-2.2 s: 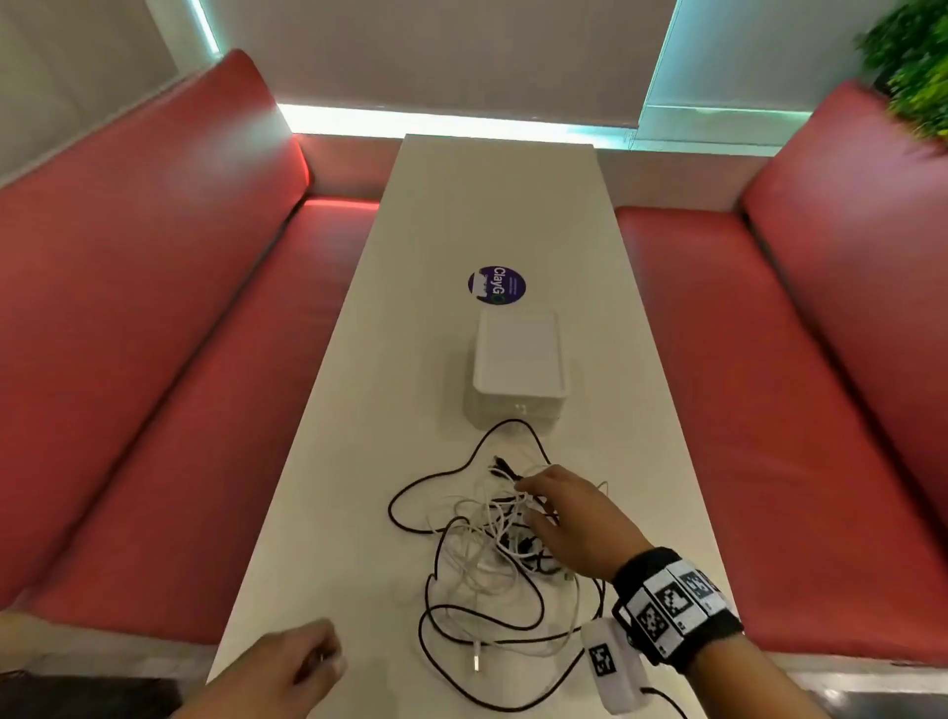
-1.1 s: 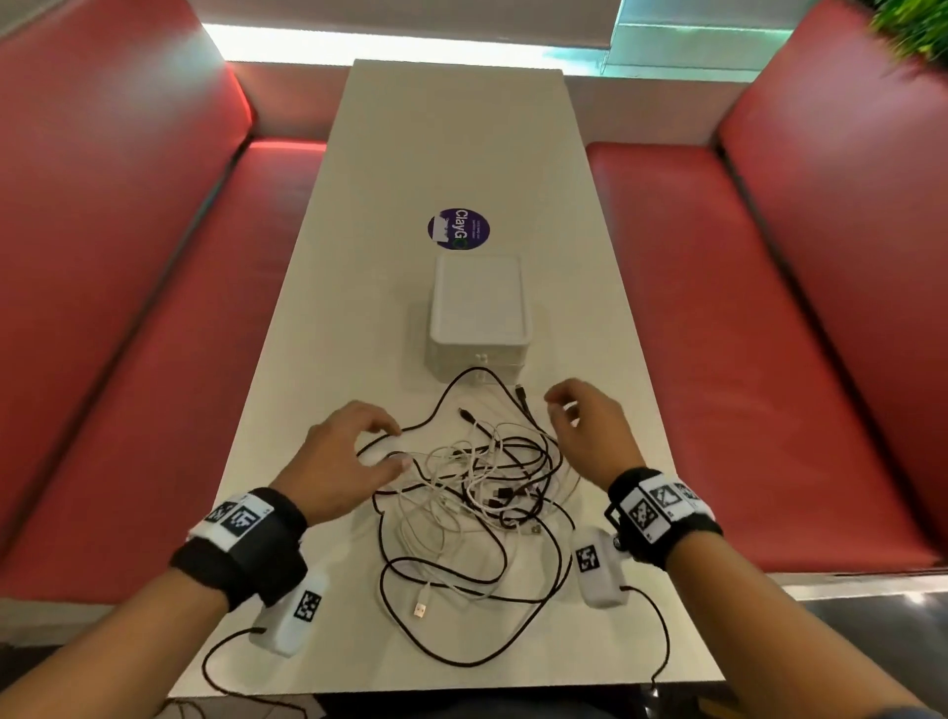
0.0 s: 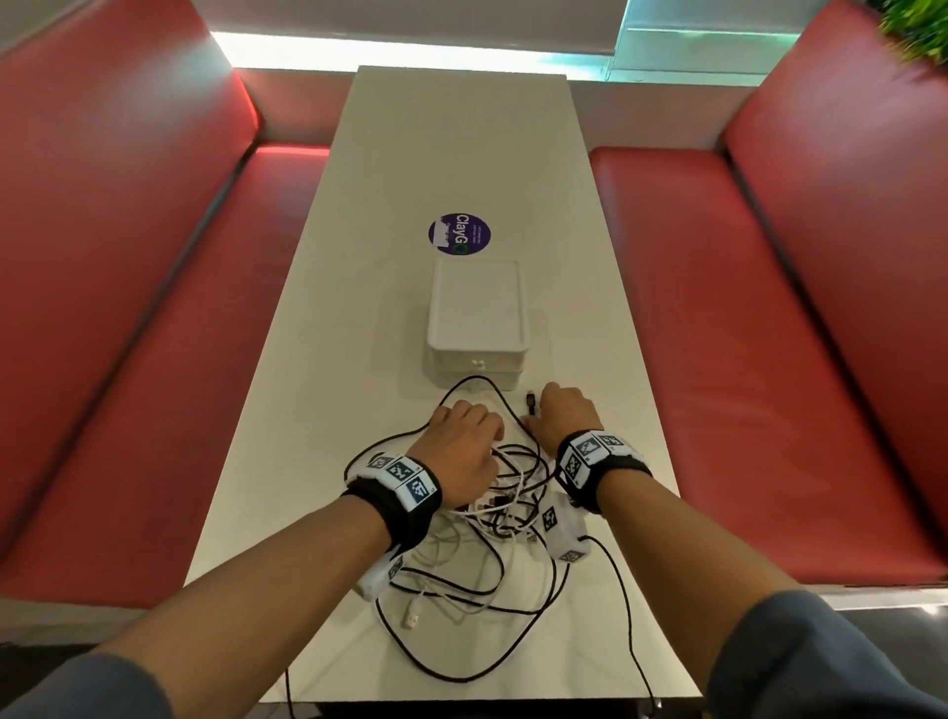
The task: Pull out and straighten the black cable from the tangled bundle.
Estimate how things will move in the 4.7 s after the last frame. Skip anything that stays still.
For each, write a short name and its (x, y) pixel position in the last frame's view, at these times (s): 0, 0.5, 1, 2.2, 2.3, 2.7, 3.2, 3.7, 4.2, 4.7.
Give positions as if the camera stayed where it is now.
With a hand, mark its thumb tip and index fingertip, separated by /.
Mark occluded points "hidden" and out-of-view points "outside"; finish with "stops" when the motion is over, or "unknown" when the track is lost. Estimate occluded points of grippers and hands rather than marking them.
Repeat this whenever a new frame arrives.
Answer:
tangled cable bundle: (481, 511) (493, 518) (465, 512) (490, 516) (493, 511) (491, 491) (481, 493) (481, 497) (479, 503) (474, 494)
thin black cable: (533, 415) (533, 399) (563, 417) (570, 412) (578, 409) (565, 454) (510, 362) (526, 369) (499, 415) (580, 380)
long black cable: (444, 678) (444, 678) (427, 666) (411, 669) (411, 669) (417, 647) (412, 694) stops
left hand: (490, 454)/(503, 435) (529, 431)/(514, 438) (467, 413)/(477, 411) (554, 449)/(545, 447) (537, 439)/(525, 445) (523, 409)/(519, 421) (483, 417)/(466, 441) (483, 431)/(475, 448) (481, 425)/(480, 441) (459, 443)/(459, 441)
right hand: (530, 412)/(547, 410) (539, 351)/(534, 355) (585, 326)/(581, 343) (586, 309)/(573, 328) (594, 303)/(580, 324) (517, 416)/(540, 436) (516, 384)/(510, 398) (521, 366)/(518, 388) (489, 418)/(502, 455) (572, 381)/(576, 402)

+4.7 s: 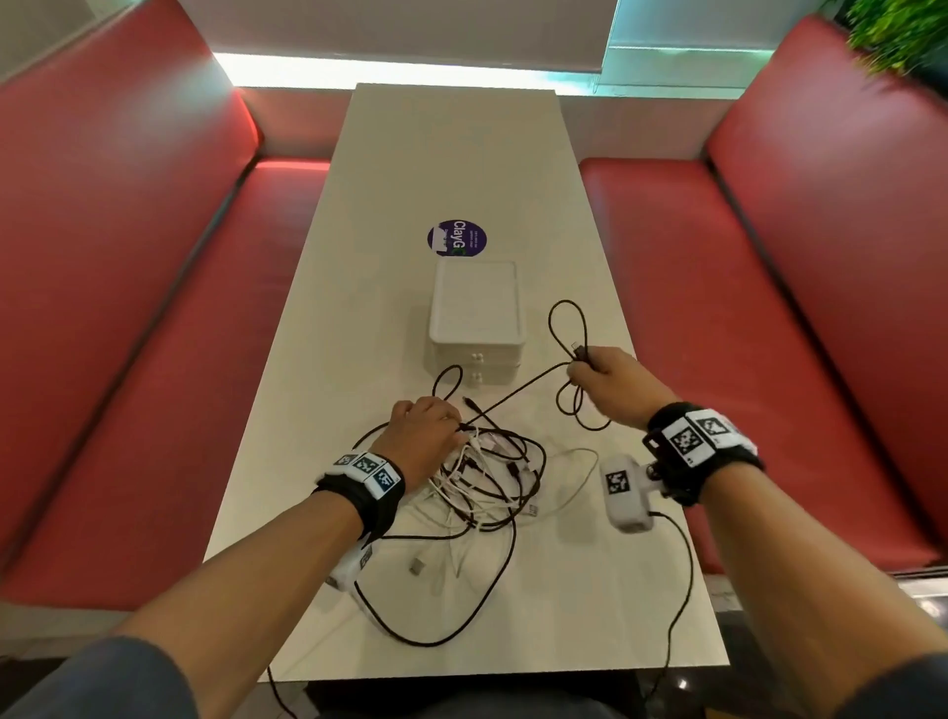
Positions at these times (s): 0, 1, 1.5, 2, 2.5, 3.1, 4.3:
thin black cable: (575, 368) (506, 389) (501, 368) (589, 360) (611, 442) (616, 418) (614, 528)
white cable: hidden hidden hidden (575, 452) (575, 452) (571, 503) (525, 392)
left hand: (462, 432)/(461, 432) (469, 416)/(477, 420) (482, 428)/(472, 433) (477, 450)/(464, 443) (470, 438)/(470, 429) (502, 441)/(515, 429) (522, 421)/(519, 439)
right hand: (568, 369)/(571, 388) (503, 410)/(516, 423) (502, 371)/(503, 378) (579, 350)/(588, 370) (627, 407)/(627, 404) (562, 432)/(562, 430) (552, 326)/(536, 342)

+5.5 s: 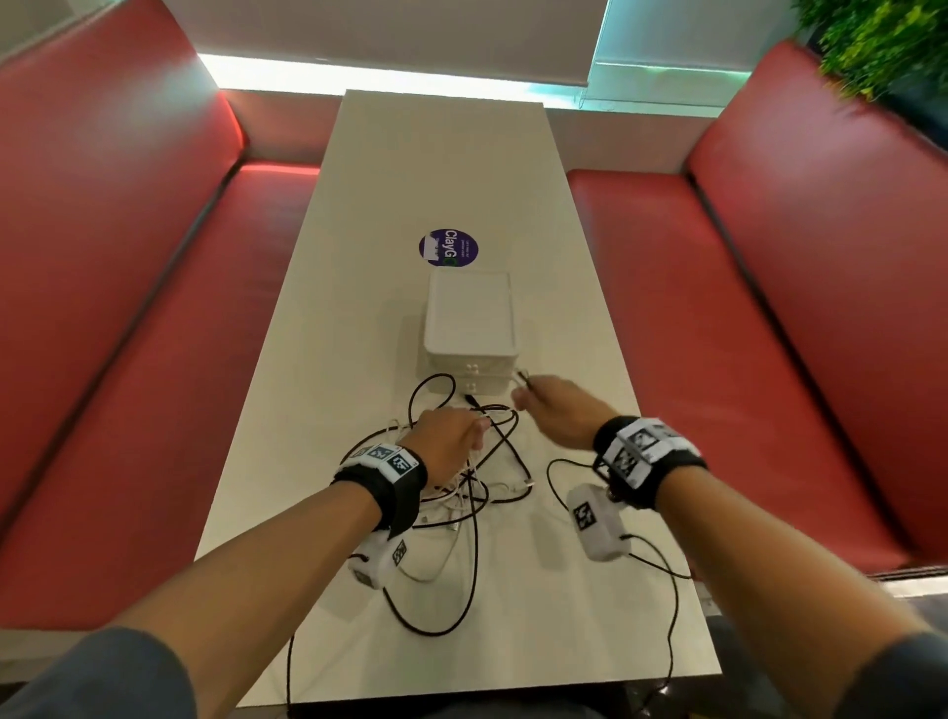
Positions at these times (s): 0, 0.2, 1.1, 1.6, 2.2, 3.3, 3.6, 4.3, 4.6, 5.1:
tangled cable bundle: (452, 504) (455, 506) (451, 507) (444, 505) (440, 509) (441, 513) (444, 514) (452, 491) (450, 485) (456, 481)
thin black cable: (554, 477) (587, 419) (566, 409) (549, 474) (557, 404) (566, 494) (574, 503) (575, 483) (574, 477) (636, 563)
long black cable: (432, 633) (432, 633) (432, 633) (432, 633) (432, 633) (432, 633) (432, 633) (432, 633) (432, 633) (489, 484)
white cable: (501, 415) (495, 435) (486, 411) (487, 368) (462, 410) (561, 424) (585, 445) (538, 424) (533, 426) (529, 442)
left hand: (483, 419)/(474, 448) (496, 421)/(484, 447) (491, 433)/(497, 440) (469, 421)/(468, 443) (474, 435)/(475, 447) (466, 449)/(474, 424) (477, 482)/(478, 449) (434, 418)/(439, 396) (440, 394)/(448, 389) (494, 376)/(479, 369)
right hand: (513, 390)/(516, 415) (496, 400)/(493, 437) (487, 420)/(500, 423) (502, 386)/(512, 401) (479, 425)/(486, 429) (581, 411)/(604, 426) (620, 441)/(622, 437) (533, 382)/(529, 393) (530, 384)/(527, 399) (498, 381)/(494, 376)

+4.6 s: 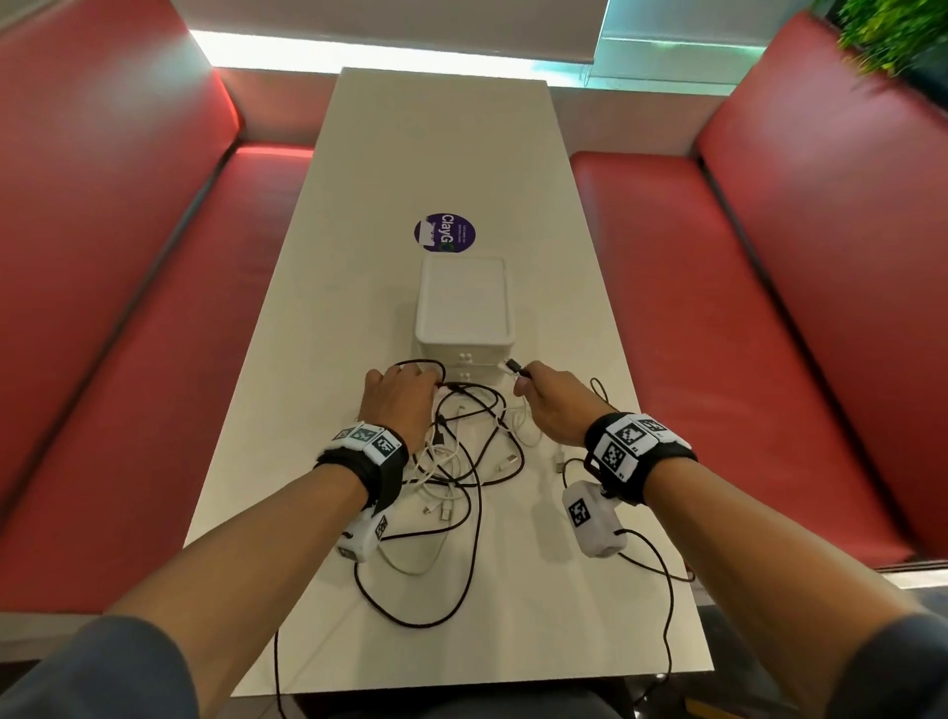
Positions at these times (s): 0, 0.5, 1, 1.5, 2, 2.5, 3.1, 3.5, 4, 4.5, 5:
tangled cable bundle: (441, 477) (445, 475) (465, 477) (441, 498) (438, 500) (438, 498) (436, 495) (441, 500) (431, 498) (441, 500) (447, 485)
thin black cable: (567, 471) (627, 561) (624, 566) (626, 569) (602, 551) (599, 552) (621, 565) (593, 545) (584, 540) (615, 567) (581, 541)
long black cable: (477, 497) (475, 476) (493, 418) (505, 426) (488, 397) (490, 432) (497, 369) (488, 400) (554, 342) (475, 425) (528, 372)
white cable: (521, 421) (518, 434) (524, 437) (500, 453) (501, 450) (490, 461) (499, 449) (491, 461) (496, 444) (500, 443) (505, 443)
left hand: (431, 385)/(441, 379) (485, 368)/(469, 360) (510, 383)/(508, 401) (474, 398)/(472, 428) (475, 426)/(464, 441) (472, 404)/(474, 428) (446, 413)/(451, 437) (459, 405)/(469, 421) (442, 420)/(432, 443) (460, 414)/(470, 430) (448, 425)/(436, 446)
right hand: (523, 375)/(520, 391) (489, 372)/(486, 367) (516, 320)/(508, 347) (489, 376)/(500, 391) (527, 358)/(531, 371) (473, 381)/(484, 405) (516, 364)/(525, 369) (472, 393)/(485, 413) (559, 316)/(555, 335) (463, 417)/(476, 425) (532, 349)/(536, 367)

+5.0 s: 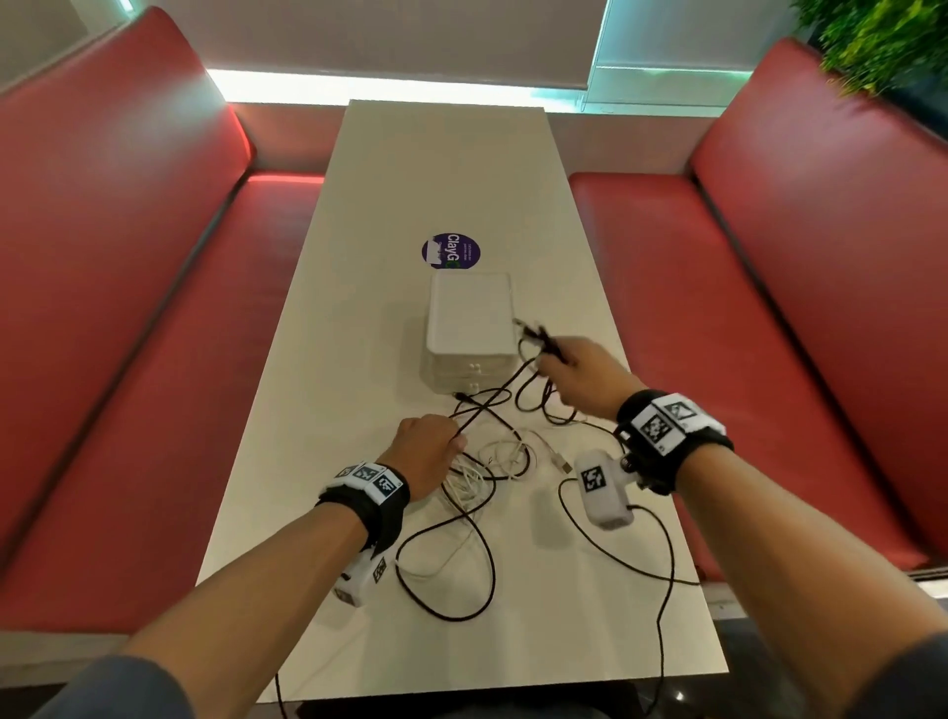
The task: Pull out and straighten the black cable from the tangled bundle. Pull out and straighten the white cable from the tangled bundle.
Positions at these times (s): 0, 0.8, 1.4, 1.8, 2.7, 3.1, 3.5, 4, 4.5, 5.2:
thin black cable: (592, 541) (626, 563) (584, 418) (593, 422) (589, 540) (591, 545) (600, 546) (660, 567) (659, 569) (650, 568)
long black cable: (536, 378) (498, 387) (473, 403) (469, 392) (589, 305) (551, 420) (599, 452) (546, 429) (540, 434) (539, 425)
white cable: (515, 448) hidden hidden hidden (525, 405) (503, 431) (509, 439) hidden hidden hidden
white cable: hidden hidden hidden hidden hidden hidden hidden (458, 467) (453, 448) (462, 377)
left hand: (459, 433)/(447, 454) (474, 427)/(466, 449) (453, 423)/(469, 436) (466, 419)/(473, 438) (452, 439)/(447, 455) (444, 446)/(454, 447) (436, 447)/(451, 449) (441, 430)/(446, 426) (438, 429)/(438, 434) (452, 385)/(454, 387)
right hand: (539, 357)/(543, 374) (505, 376)/(509, 390) (474, 416)/(483, 416) (476, 407)/(481, 414) (593, 287)/(582, 302) (554, 405)/(570, 421) (609, 452)/(624, 442) (550, 426)/(564, 432) (539, 407)/(551, 423) (567, 401)/(568, 408)

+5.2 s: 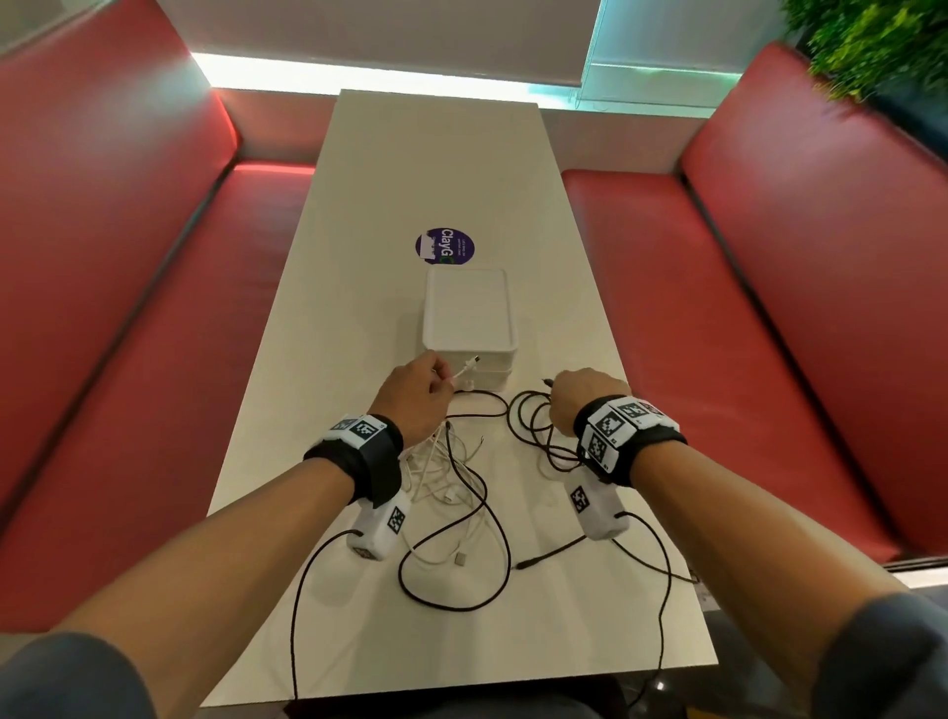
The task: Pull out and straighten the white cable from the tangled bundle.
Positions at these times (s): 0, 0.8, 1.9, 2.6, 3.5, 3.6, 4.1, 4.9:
tangled cable bundle: (444, 486) (446, 496) (455, 503) (446, 500) (439, 510) (438, 511) (436, 516) (446, 502)
thin black cable: (644, 563) (623, 552) (634, 559) (635, 559) (622, 554) (621, 555) (653, 571) (645, 568)
long black cable: (536, 422) (528, 410) (518, 448) (515, 441) (549, 438) (551, 436) (537, 445) (551, 402)
white cable: (459, 374) (521, 351) (480, 420) (468, 365) (561, 431) (560, 439) (558, 469) (547, 482)
left hand: (450, 382)/(451, 384) (468, 414)/(466, 439) (479, 392)/(484, 424) (471, 403)/(473, 426) (449, 463)/(445, 443) (448, 460)/(445, 443) (456, 459)/(464, 450) (472, 428)/(464, 436)
right hand: (564, 398)/(565, 405) (561, 297)/(548, 309) (485, 380)/(492, 403) (485, 386)/(494, 402) (557, 348)/(578, 372) (565, 378)/(589, 386) (524, 399)/(527, 411) (492, 430)/(502, 442)

